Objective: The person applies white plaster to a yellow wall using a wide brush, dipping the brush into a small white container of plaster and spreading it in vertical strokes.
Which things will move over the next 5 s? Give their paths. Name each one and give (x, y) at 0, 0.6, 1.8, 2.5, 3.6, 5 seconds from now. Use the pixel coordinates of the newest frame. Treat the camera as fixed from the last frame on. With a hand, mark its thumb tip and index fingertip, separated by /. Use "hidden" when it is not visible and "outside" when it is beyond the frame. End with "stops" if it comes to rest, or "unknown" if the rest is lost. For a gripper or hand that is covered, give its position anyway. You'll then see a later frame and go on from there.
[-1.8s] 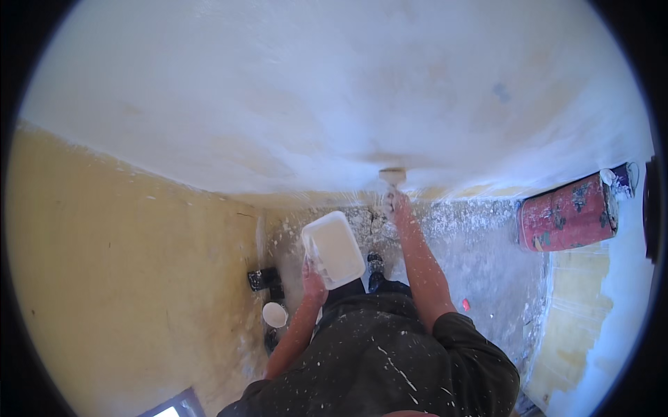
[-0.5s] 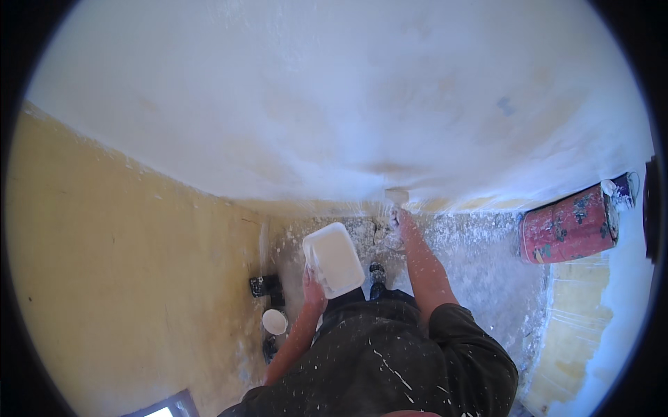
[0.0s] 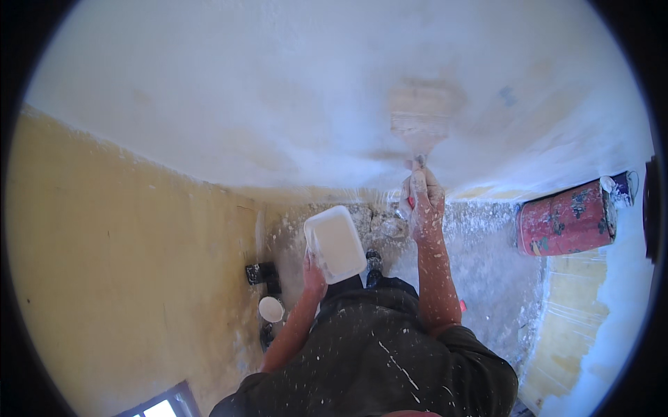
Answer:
wide paint brush: (420, 130) (396, 211) (365, 188) hidden hidden outside
white rectangular plaster container: (335, 245) (334, 244) (325, 227) (363, 197) (350, 179) (346, 204)
left hand: (312, 255)/(312, 246) (311, 257)/(310, 247) (298, 247)/(290, 234) (321, 214)/(318, 200) (308, 192)/(308, 181) (306, 215)/(310, 204)
right hand: (418, 172)/(406, 167) (392, 218)/(388, 224) (366, 195)/(365, 202) unknown

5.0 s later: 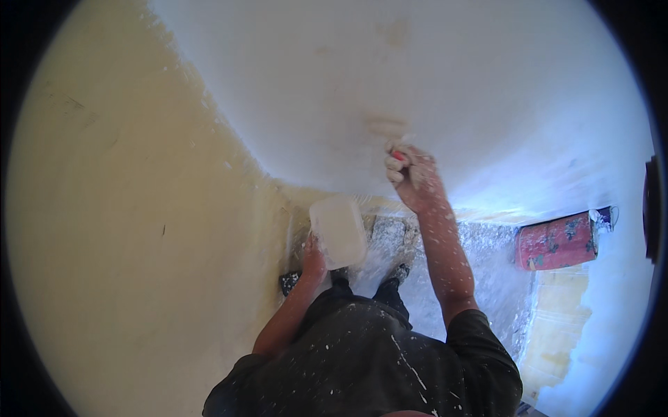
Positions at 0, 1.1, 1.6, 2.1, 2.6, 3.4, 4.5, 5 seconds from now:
wide paint brush: (389, 132) (392, 85) (384, 40) (383, 203) (365, 249) (351, 252) (364, 243) (366, 242)
white rectangular plaster container: (338, 231) (336, 228) (338, 228) (341, 233) (350, 241) (349, 242) (348, 231) (348, 233)
left hand: (314, 236)/(318, 230) (313, 230)/(317, 223) (314, 235)/(312, 227) (319, 238)/(318, 228) (326, 238)/(327, 230) (326, 237)/(329, 229) (325, 229)/(332, 222) (326, 230)/(331, 221)
right hand: (403, 142)/(393, 145) (419, 85)/(415, 95) (393, 80)/(375, 73) (398, 233)/(390, 227) (380, 258)/(390, 259) (367, 260)/(376, 262) (377, 265)/(386, 251) (376, 264)/(386, 252)

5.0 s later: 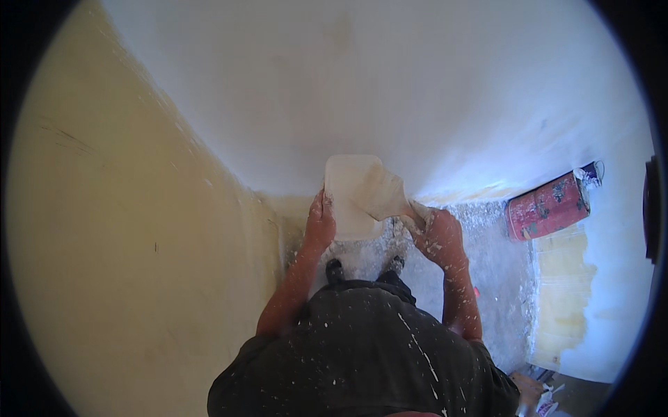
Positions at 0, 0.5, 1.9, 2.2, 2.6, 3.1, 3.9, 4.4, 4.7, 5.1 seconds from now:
wide paint brush: (388, 198) (401, 204) (394, 174) (434, 63) (410, 111) outside (402, 130) outside (398, 134) (456, 64)
white rectangular plaster container: (354, 197) (361, 205) (351, 190) (352, 190) (346, 203) (348, 201) (339, 217) (351, 218) (349, 223) (355, 222)
left hand: (327, 196)/(329, 186) (333, 201)/(336, 192) (329, 188)/(332, 181) (324, 190)/(329, 184) (320, 201)/(325, 197) (322, 196)/(326, 190) (312, 215)/(315, 210) (327, 215)/(332, 209) (325, 221)/(328, 216) (330, 218)/(334, 213)
right hand: (409, 223)/(416, 207) (424, 214)/(439, 204) (412, 201)/(411, 196) (446, 101)/(430, 103) (416, 130)/(406, 133) outside (403, 142)/(408, 144) (483, 25)/(468, 19) (405, 162)/(396, 157) (476, 78)/(478, 84)

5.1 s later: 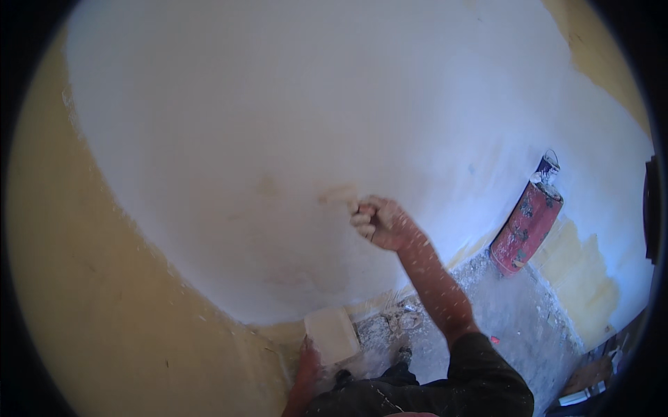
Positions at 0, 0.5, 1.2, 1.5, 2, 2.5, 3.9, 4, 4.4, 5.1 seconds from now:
wide paint brush: (344, 198) (364, 59) (329, 140) (332, 116) (346, 280) (342, 165) (369, 254) (370, 275) (361, 242) (371, 281)
white rectangular plaster container: (332, 336) (339, 322) (329, 335) (329, 340) (330, 338) (331, 341) (350, 318) (350, 325) (354, 345) (367, 343)
left hand: (309, 338)/(313, 334) (318, 326)/(323, 320) (305, 339)/(308, 335) (306, 347)/(308, 341) (307, 343)/(309, 339) (306, 346)/(310, 341) (330, 327)/(328, 321) (331, 336)/(328, 331) (342, 356)/(337, 351) (357, 352)/(352, 346)
right hand: (364, 200)/(366, 205) (384, 98)/(372, 101) (365, 136)/(365, 143) (341, 118)/(323, 118) (355, 292)/(353, 294) (367, 193)/(353, 189) (376, 275)/(370, 273) (375, 292)/(372, 298) (363, 273)/(356, 265) (375, 300)/(371, 297)

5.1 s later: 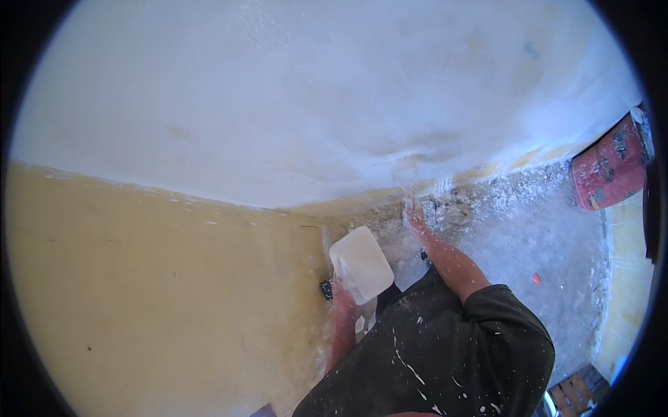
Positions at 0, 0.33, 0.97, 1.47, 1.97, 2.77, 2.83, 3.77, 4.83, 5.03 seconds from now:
wide paint brush: (406, 176) (390, 167) (377, 154) (380, 145) (358, 128) (359, 94) (346, 88) (444, 127) (454, 140) (476, 82)
white rectangular plaster container: (361, 266) (367, 268) (369, 264) (374, 263) (374, 260) (383, 257) (383, 260) (388, 261) (387, 258) (392, 256)
left hand: (343, 276)/(346, 264) (347, 279)/(349, 269) (351, 272)/(353, 262) (355, 272)/(356, 263) (356, 270)/(356, 260) (364, 265)/(365, 255) (364, 267)/(365, 256) (368, 269)/(367, 259) stops
right hand: (404, 202)/(403, 196) (384, 199)/(379, 189) (392, 187)/(389, 180) (364, 199)/(360, 182) (376, 171)/(372, 167) (374, 171)/(367, 156) (371, 173)/(363, 157) (457, 156)/(451, 156) (455, 150)/(451, 149) (498, 138)/(482, 142)

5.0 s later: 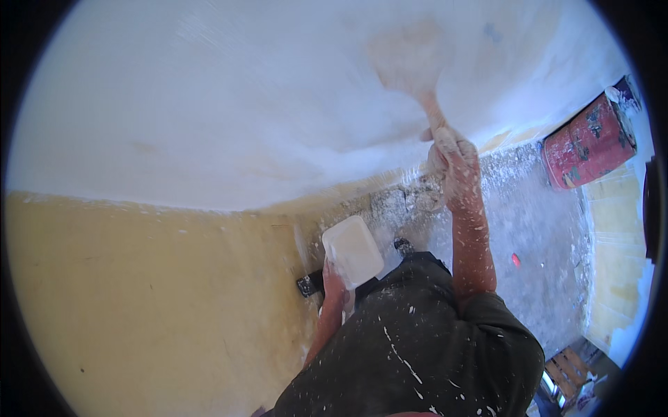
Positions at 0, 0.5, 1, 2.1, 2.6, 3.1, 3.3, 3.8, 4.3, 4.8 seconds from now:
wide paint brush: (416, 75) (409, 136) (374, 106) (351, 71) (385, 105) (364, 60) outside (386, 151) outside (374, 154)
white rectangular plaster container: (353, 252) (352, 252) (350, 251) (353, 245) (355, 240) (355, 235) (361, 234) (359, 236) (363, 232) (365, 234)
left hand: (333, 264)/(331, 254) (332, 263)/(329, 253) (333, 260)/(333, 249) (335, 258)/(334, 246) (340, 255)/(337, 242) (342, 253)/(335, 239) (346, 252)/(340, 238) (346, 254)/(336, 239) (345, 248)/(342, 236) (345, 248)/(344, 238)
right hand: (441, 129)/(426, 134) (419, 165)/(415, 173) (379, 119)/(371, 124) (357, 105)/(347, 106) (390, 155)/(387, 146) (391, 95)/(371, 92) (394, 61)/(371, 56) (387, 166)/(382, 169) (335, 59)/(319, 72) (381, 170)/(376, 172)

